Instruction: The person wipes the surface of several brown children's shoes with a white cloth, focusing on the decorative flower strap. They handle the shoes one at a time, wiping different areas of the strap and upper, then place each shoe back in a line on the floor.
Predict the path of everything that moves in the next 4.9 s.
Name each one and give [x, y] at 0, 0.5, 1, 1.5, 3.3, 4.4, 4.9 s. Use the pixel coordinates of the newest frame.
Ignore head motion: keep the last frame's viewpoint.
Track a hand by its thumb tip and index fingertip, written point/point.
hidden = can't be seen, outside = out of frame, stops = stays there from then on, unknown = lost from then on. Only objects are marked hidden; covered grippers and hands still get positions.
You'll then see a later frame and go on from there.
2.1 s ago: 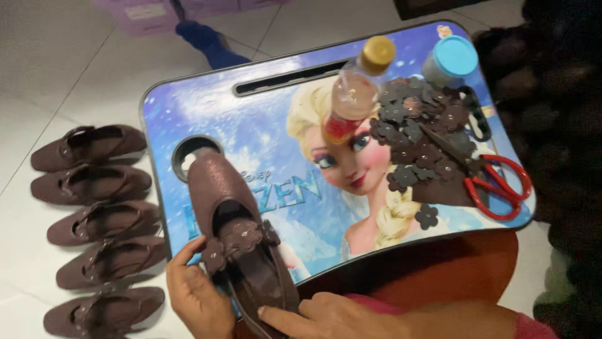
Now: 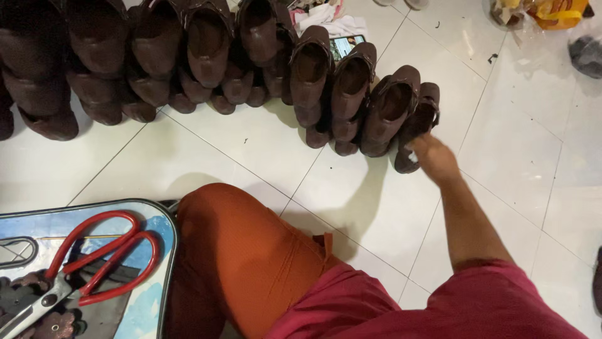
small white cloth: [413, 155] [418, 137] [300, 167] [194, 274] hidden hidden outside
right hand: [414, 147]/[412, 151] [425, 127]/[423, 122] [303, 132]/[292, 128] [173, 268]/[163, 272] outside outside outside

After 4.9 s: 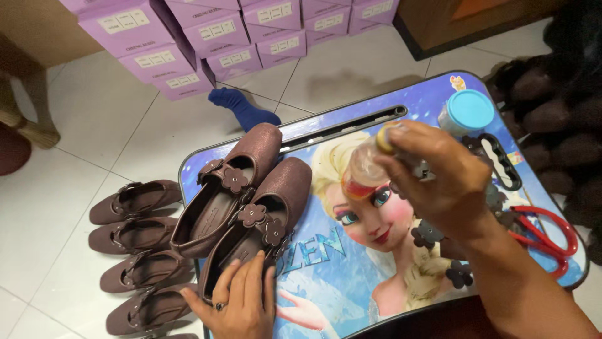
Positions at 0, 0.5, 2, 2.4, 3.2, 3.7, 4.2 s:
brown shoe with flower strap: [259, 231] [269, 267] [300, 297] [305, 296] [300, 296] [299, 298] [302, 301]
small white cloth: [420, 169] [485, 162] [338, 319] [332, 325] [311, 330] outside [313, 331]
clear bottle with gold cap and red label: [369, 165] [437, 156] [389, 161] stops
left hand: [269, 267]/[257, 253] [284, 313]/[262, 295] outside/[297, 332] outside outside/[294, 332] outside/[291, 324] [294, 336]/[300, 327]
right hand: [379, 157]/[399, 134] [512, 130]/[516, 125] [330, 323]/[326, 314] [318, 327]/[320, 318] [314, 332]/[313, 323] outside outside/[315, 323]

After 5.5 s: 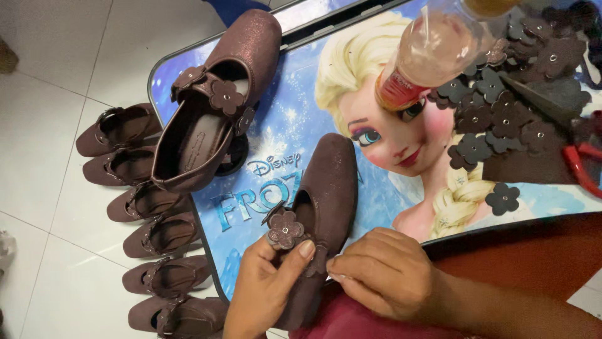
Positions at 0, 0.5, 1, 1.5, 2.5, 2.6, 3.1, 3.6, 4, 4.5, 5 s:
brown shoe with flower strap: [316, 226] [353, 248] [325, 216] [321, 210] [326, 209] [326, 209] [328, 206] [328, 203] [327, 204] [329, 203] [333, 231]
small white cloth: [332, 274] [368, 290] [382, 244] [350, 199] [354, 217] [354, 219] [381, 220] [362, 221] [367, 220] [374, 204] [418, 245]
left hand: [307, 249]/[311, 245] [346, 316]/[339, 279] [334, 247]/[313, 218] [342, 238]/[329, 221] [342, 233]/[330, 220] [342, 232]/[330, 220] [337, 228]/[328, 216] [333, 224]/[321, 214] [334, 220]/[328, 210] [331, 218]/[323, 215] [350, 300]/[337, 253]
right hand: [337, 273]/[335, 262] [385, 304]/[378, 289] [382, 254]/[381, 239] [340, 207]/[337, 198] [360, 217]/[353, 208] [363, 221]/[356, 212] [374, 231]/[372, 226] [366, 231]/[363, 222] [369, 220]/[360, 209] [368, 201]/[366, 191] [417, 247]/[407, 225]

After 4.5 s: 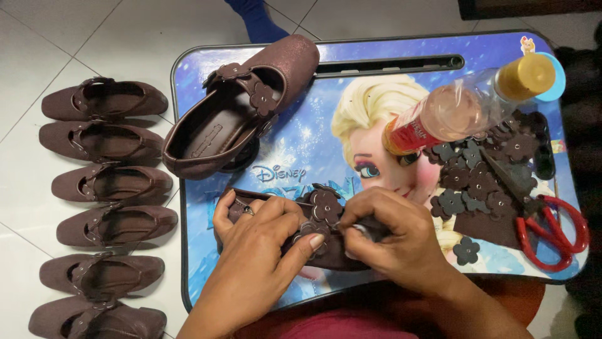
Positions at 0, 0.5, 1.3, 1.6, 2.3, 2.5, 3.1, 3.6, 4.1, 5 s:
brown shoe with flower strap: [315, 225] [318, 253] [313, 241] [314, 255] [308, 260] [308, 259] [309, 259] stops
small white cloth: [356, 235] [394, 282] [346, 321] [361, 296] [332, 283] [334, 290] [329, 301] [338, 278] [340, 285] [351, 302]
left hand: [316, 241]/[306, 237] [322, 326]/[317, 275] [279, 261]/[279, 232] [294, 281]/[279, 243] [288, 283]/[271, 247] [288, 283]/[269, 247] [291, 282]/[273, 247] [293, 283]/[271, 248] [290, 282]/[271, 247] [288, 273]/[271, 243]
right hand: [350, 233]/[351, 222] [392, 284]/[388, 260] [342, 308]/[347, 300] [346, 312]/[346, 305] [317, 291]/[313, 285] [315, 296]/[314, 288] [325, 305]/[322, 291] [318, 280]/[326, 272] [317, 296]/[319, 287] [344, 307]/[340, 297]

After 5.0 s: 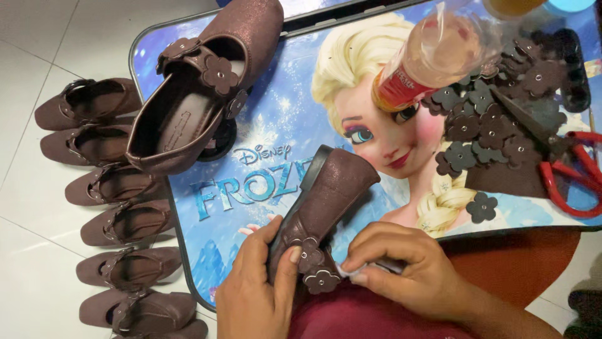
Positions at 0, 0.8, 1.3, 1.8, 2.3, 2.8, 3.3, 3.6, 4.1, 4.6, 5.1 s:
brown shoe with flower strap: [318, 229] [320, 227] [321, 225] [275, 212] [275, 220] [278, 218] [273, 210] [274, 209] [310, 230] [313, 233] [314, 238]
small white cloth: [362, 270] [338, 275] [319, 246] outside hidden hidden hidden outside [332, 245] [332, 254] [339, 257]
clear bottle with gold cap and red label: [445, 47] [445, 47] [445, 47] [445, 47] [442, 50] [517, 53] [475, 66] [460, 55] [468, 53] stops
left hand: [295, 249]/[275, 223] [302, 251]/[278, 222] [328, 268]/[283, 224] [232, 209]/[226, 193] [226, 207]/[228, 194] [224, 235]/[219, 212] [297, 257]/[254, 250] [284, 263]/[263, 257] [288, 268]/[276, 256] [313, 262]/[312, 259] [319, 269]/[320, 252]
right hand: [356, 276]/[350, 267] [343, 268]/[338, 265] [330, 249]/[323, 234] outside [522, 24]/outside [526, 30]/outside [518, 68]/[571, 31] [518, 63]/[547, 27] [344, 244]/[329, 225] [334, 235]/[327, 223] [338, 239]/[330, 229]

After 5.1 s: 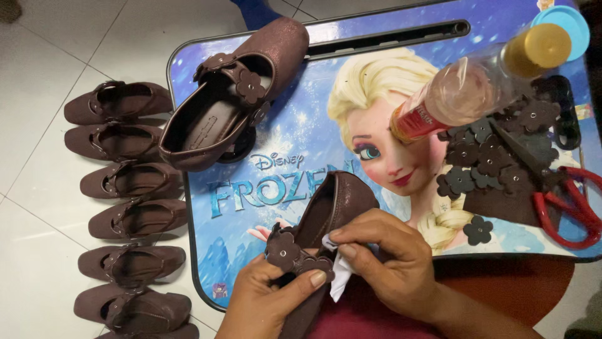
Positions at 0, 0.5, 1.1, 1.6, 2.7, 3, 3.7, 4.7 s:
brown shoe with flower strap: [315, 250] [316, 246] [317, 244] [315, 247] [300, 253] [294, 251] [294, 250] [300, 241]
small white cloth: [339, 267] [330, 265] [322, 260] [354, 269] [321, 269] [334, 286] [311, 270] [348, 250]
left hand: [317, 280]/[319, 264] [316, 275]/[315, 265] [314, 273]/[313, 263] [323, 281]/[321, 258] [308, 277]/[309, 263] [299, 273]/[303, 260] [294, 264]/[298, 247] [314, 303]/[300, 293]
right hand: [339, 251]/[332, 240] [340, 266]/[329, 250] [338, 266]/[330, 250] [359, 253]/[350, 247] [336, 279]/[331, 267] [338, 284]/[334, 275] [321, 268]/[320, 258] [351, 245]/[344, 229]

